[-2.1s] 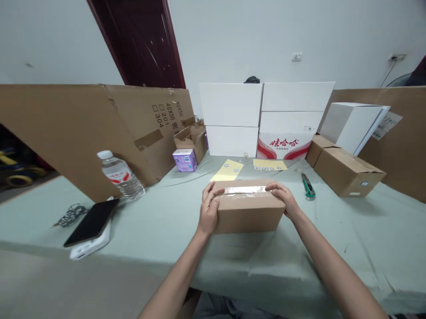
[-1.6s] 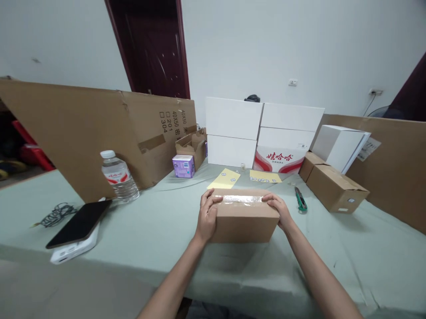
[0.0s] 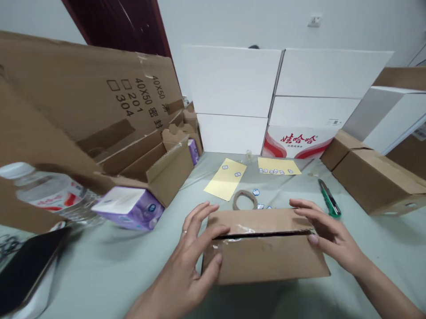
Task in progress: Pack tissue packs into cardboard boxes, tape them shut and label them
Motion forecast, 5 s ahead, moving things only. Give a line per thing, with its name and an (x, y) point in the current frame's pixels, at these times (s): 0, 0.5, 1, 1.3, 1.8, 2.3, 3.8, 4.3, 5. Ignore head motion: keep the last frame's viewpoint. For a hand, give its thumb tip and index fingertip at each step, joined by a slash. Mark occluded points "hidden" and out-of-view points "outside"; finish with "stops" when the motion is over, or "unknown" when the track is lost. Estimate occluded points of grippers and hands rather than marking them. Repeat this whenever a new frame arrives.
brown cardboard box: (263, 247) (266, 244) (269, 240) (267, 246) (270, 255) (270, 256) (269, 251) (268, 248) (261, 251)
roll of clear tape: (244, 201) (244, 201) (254, 190) (274, 182) (285, 227) (277, 242) hidden (252, 254) (260, 248)
right hand: (306, 233)/(294, 215) (300, 216)/(292, 216) (259, 198)/(256, 199) (289, 188)/(284, 193) (315, 220)/(299, 231) (303, 243)/(287, 237) unknown

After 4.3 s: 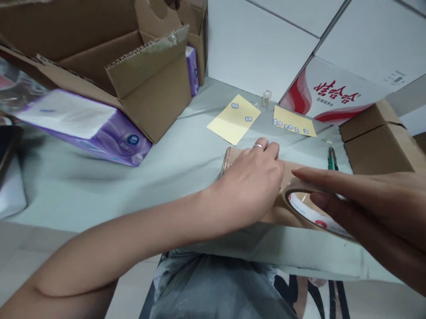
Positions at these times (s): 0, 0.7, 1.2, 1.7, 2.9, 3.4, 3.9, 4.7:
brown cardboard box: (280, 197) (280, 199) (283, 195) (285, 201) (288, 201) (288, 201) (288, 201) (276, 204)
roll of clear tape: (319, 209) (325, 204) (354, 216) (344, 210) (329, 155) (238, 134) (264, 141) (264, 141)
green utility knife: (332, 159) (334, 163) (335, 165) (341, 160) hidden (301, 154) (306, 157) (306, 157)
small blue and white label: (266, 159) (266, 159) (266, 159) (266, 159) (266, 159) (266, 159) (266, 159) (287, 146)
left hand: (271, 179)/(270, 182) (278, 191)/(290, 183) (295, 181)/(316, 169) (322, 195)/(319, 179) (302, 141)/(294, 149) (233, 128)/(223, 141) (254, 134)/(243, 127) (257, 219)/(313, 162)
right hand: (315, 201)/(293, 195) (316, 187)/(302, 176) (332, 158)/(340, 158) (353, 173)/(344, 153) unknown

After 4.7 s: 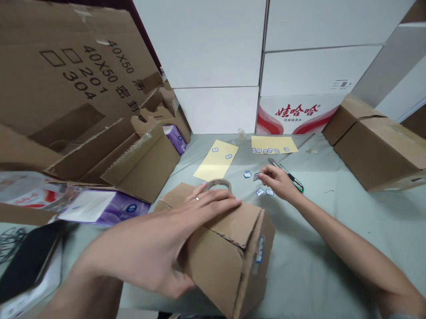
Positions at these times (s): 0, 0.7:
small blue and white label: (257, 176) (260, 237)
left hand: (197, 272)/(243, 203) (189, 276)/(242, 200)
right hand: (255, 175)/(260, 180) (266, 239)/(273, 247)

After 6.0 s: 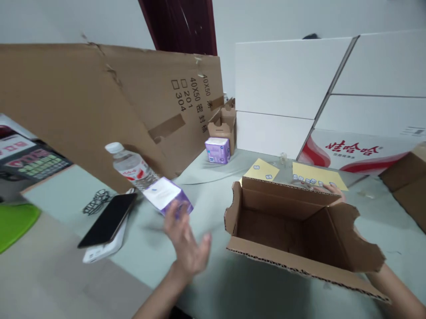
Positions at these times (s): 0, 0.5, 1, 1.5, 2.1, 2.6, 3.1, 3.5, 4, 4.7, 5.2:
brown cardboard box: hidden (288, 232) (288, 232) (288, 232) (286, 227) (288, 225) (278, 223) (266, 221) (261, 218) (278, 235) (286, 241)
purple tissue pack: (168, 198) (178, 193) (303, 193) (291, 226) (291, 226) hidden hidden hidden hidden hidden hidden
left hand: (206, 225)/(185, 211) (186, 200)/(154, 176) unknown

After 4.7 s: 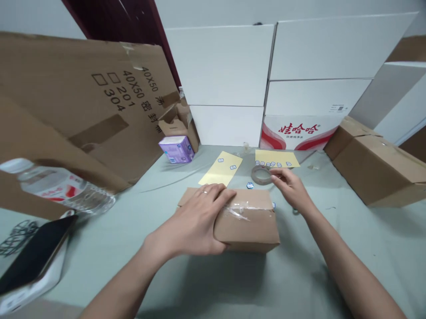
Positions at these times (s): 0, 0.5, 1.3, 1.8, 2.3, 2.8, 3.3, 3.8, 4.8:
brown cardboard box: (233, 220) (223, 227) (254, 223) (236, 224) (214, 241) (235, 260) (233, 246) (237, 235) (216, 224)
left hand: (225, 241)/(236, 195) (181, 214)/(188, 202) (176, 249)/(171, 212) (172, 251)/(177, 219) (183, 233)/(190, 214) (195, 234)/(206, 215) (229, 243)/(221, 211) (222, 226)/(229, 218) (232, 256)/(239, 252)
right hand: (270, 176)/(267, 174) (263, 209)/(254, 203) (286, 213)/(281, 205) (263, 214)/(260, 208) (262, 214)/(257, 203) (269, 223)/(263, 215) (261, 216)/(263, 212) (261, 217)/(264, 217) (240, 217)/(240, 226)

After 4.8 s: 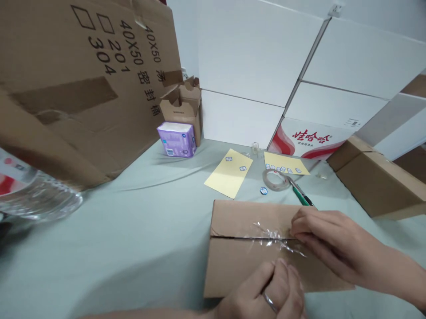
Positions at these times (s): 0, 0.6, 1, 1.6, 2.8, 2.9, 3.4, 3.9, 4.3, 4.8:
brown cardboard box: (270, 246) (262, 239) (268, 241) (269, 245) (262, 239) (263, 239) (276, 240) (282, 237) stops
left hand: (295, 292)/(295, 283) (269, 268)/(257, 231) (270, 268)/(263, 247) (276, 272)/(270, 256) (230, 249)/(236, 218) (233, 248)/(236, 218) (261, 219)/(260, 222) (256, 219)/(255, 229) (258, 207)/(259, 214) (266, 215)/(262, 223)
right hand: (296, 236)/(295, 248) (277, 229)/(281, 245) (277, 226)/(287, 240) (267, 219)/(261, 228) (275, 223)/(277, 232) (275, 222)/(277, 230) (274, 219)/(275, 227) (296, 230)/(283, 208) (291, 261)/(276, 212) (302, 227)/(286, 217)

